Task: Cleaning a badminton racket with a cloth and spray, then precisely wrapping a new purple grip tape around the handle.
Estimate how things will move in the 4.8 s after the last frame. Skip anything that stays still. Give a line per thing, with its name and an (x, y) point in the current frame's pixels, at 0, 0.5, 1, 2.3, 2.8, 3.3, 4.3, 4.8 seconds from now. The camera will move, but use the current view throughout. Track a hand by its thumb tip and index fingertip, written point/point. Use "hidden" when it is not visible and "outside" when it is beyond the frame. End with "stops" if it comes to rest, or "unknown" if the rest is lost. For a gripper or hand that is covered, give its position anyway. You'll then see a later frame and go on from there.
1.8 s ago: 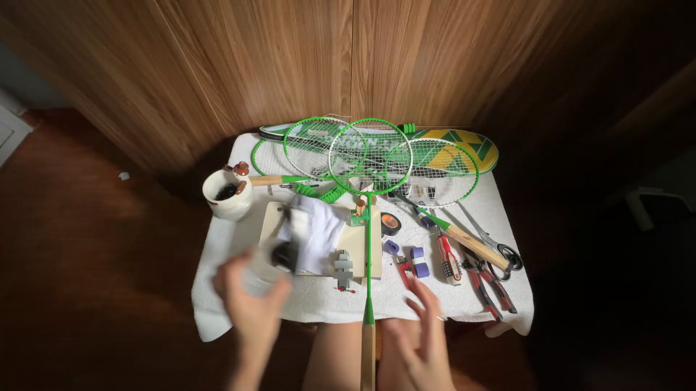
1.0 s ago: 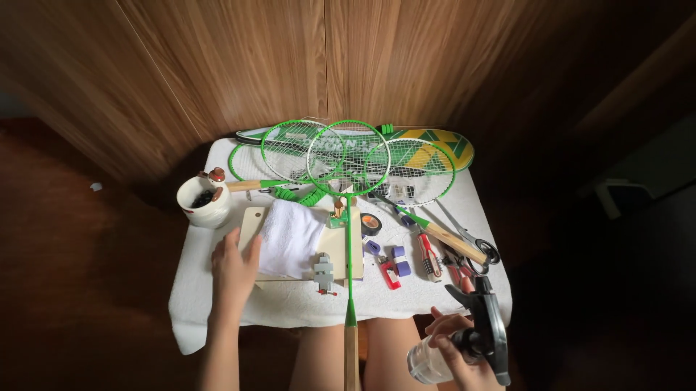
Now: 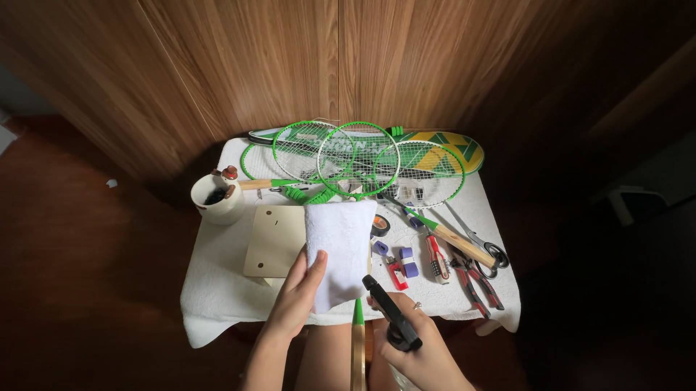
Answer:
clear spray bottle with black trigger: (401, 337) (403, 346) (416, 334) (206, 244) (206, 245) (222, 253) stops
white cleaning cloth: (339, 251) (340, 252) (340, 254) hidden hidden (256, 310) (418, 309) (435, 219)
green and white badminton racket: (359, 197) (359, 197) (359, 197) (359, 197) (359, 197) (359, 197) (399, 189) (459, 179)
right hand: (382, 336)/(375, 299) (383, 350)/(378, 307) (389, 337)/(388, 294) (177, 258)/(194, 211) (200, 254)/(202, 210) (306, 272)/(281, 269) (421, 319)/(419, 300) (421, 235)/(433, 205)

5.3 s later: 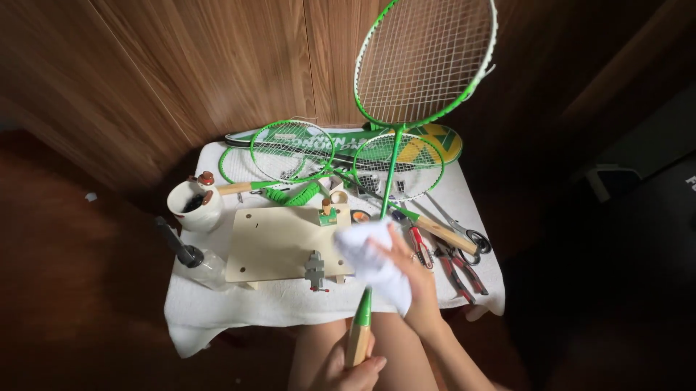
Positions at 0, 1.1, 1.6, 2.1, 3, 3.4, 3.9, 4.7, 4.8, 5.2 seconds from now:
white cleaning cloth: (373, 261) (386, 223) (431, 241) (405, 238) (542, 133) (371, 201) (427, 28) (431, 32) (461, 18) (514, 52)
green and white badminton racket: (400, 129) hidden hidden (380, 246) (369, 242) (352, 241) (378, 258) (375, 265) (377, 268) (381, 276)
right hand: (374, 283)/(369, 256) (394, 231)/(383, 217) (460, 228)/(431, 217) (419, 232)/(403, 230) (509, 159)/(528, 125) (363, 228)/(331, 199) (414, 63)/outside (434, 69)/(430, 13) (459, 43)/(459, 1) (525, 41)/(508, 41)

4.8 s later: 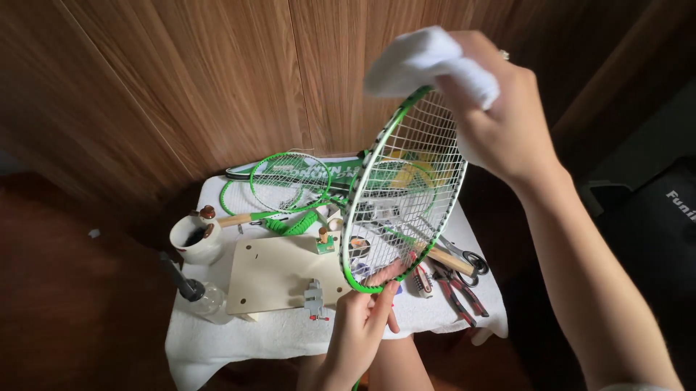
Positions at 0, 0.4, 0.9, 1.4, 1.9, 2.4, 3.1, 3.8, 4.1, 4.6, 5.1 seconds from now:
white cleaning cloth: (428, 65) (485, 88) (476, 131) (468, 182) (488, 195) (467, 217) (462, 227) stops
green and white badminton racket: (373, 291) (377, 298) (372, 300) (358, 289) (193, 344) (189, 365) (322, 236) (341, 245) (334, 257) (352, 251) (355, 254)
left hand: (396, 288)/(402, 268) (400, 293)/(402, 270) (396, 293)/(397, 268) (368, 286)/(377, 265) (199, 351)/(206, 304) (226, 384)/(235, 368) (334, 283)/(328, 274) (249, 217)/(261, 214) (226, 210)/(241, 216) (258, 247)/(268, 223) (267, 231)/(277, 218)
right hand: (427, 87)/(424, 54) (492, 78)/(479, 78) (479, 112)/(463, 106) (473, 157)/(452, 158) (492, 187)/(492, 177) (473, 204)/(493, 202) (349, 359)/(325, 342) (365, 360)/(359, 338) (362, 369)/(359, 349) (371, 366)/(367, 346) (373, 370)/(369, 350)

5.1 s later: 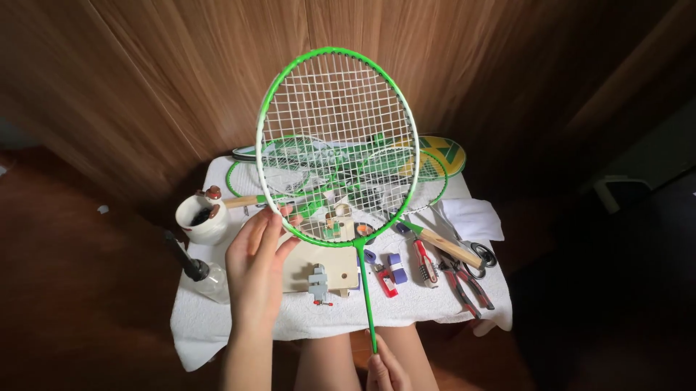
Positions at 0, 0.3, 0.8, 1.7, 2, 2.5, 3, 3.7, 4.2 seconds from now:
green and white badminton racket: (360, 244) (361, 244) (351, 238) (347, 245) (330, 249) (321, 230) (330, 144) (334, 132) (366, 138)
purple grip tape roll: (397, 268) (397, 268) (397, 268) (396, 264) (395, 263) (403, 260) (387, 288) (379, 286) (382, 309)
left hand: (270, 220)/(280, 207) (271, 218)/(274, 202) (288, 253)/(285, 226) (379, 362)/(382, 345) (372, 365)/(379, 349) (362, 352)/(367, 333) (381, 296)/(378, 279) (377, 297)/(379, 280) (371, 307)/(378, 296)
right hand: (375, 359)/(372, 339) (376, 359)/(371, 340) (369, 354)/(363, 334) (368, 269)/(373, 257) (388, 269)/(396, 253) (399, 266)/(409, 246) (383, 302)/(394, 275) (395, 296)/(395, 287) (403, 291)/(396, 293)

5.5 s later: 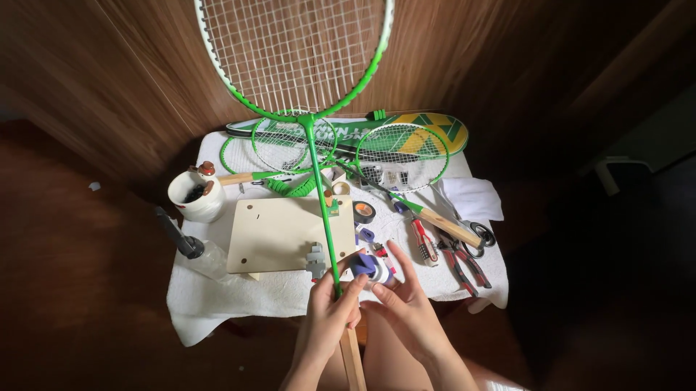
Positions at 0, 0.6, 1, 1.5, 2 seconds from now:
green and white badminton racket: (307, 121) (298, 124) (308, 122) (288, 126) (281, 118)
purple grip tape roll: (371, 267) (363, 267) (365, 273) (355, 267) (389, 275)
left hand: (361, 279)/(362, 256) (356, 280)/(358, 260) (358, 281)/(358, 265) (355, 278)/(354, 264) (341, 284)/(340, 251)
right hand: (377, 289)/(392, 243) (374, 285)/(380, 266) (381, 295)/(386, 271) (374, 298)/(383, 284) (436, 225)/(433, 225)

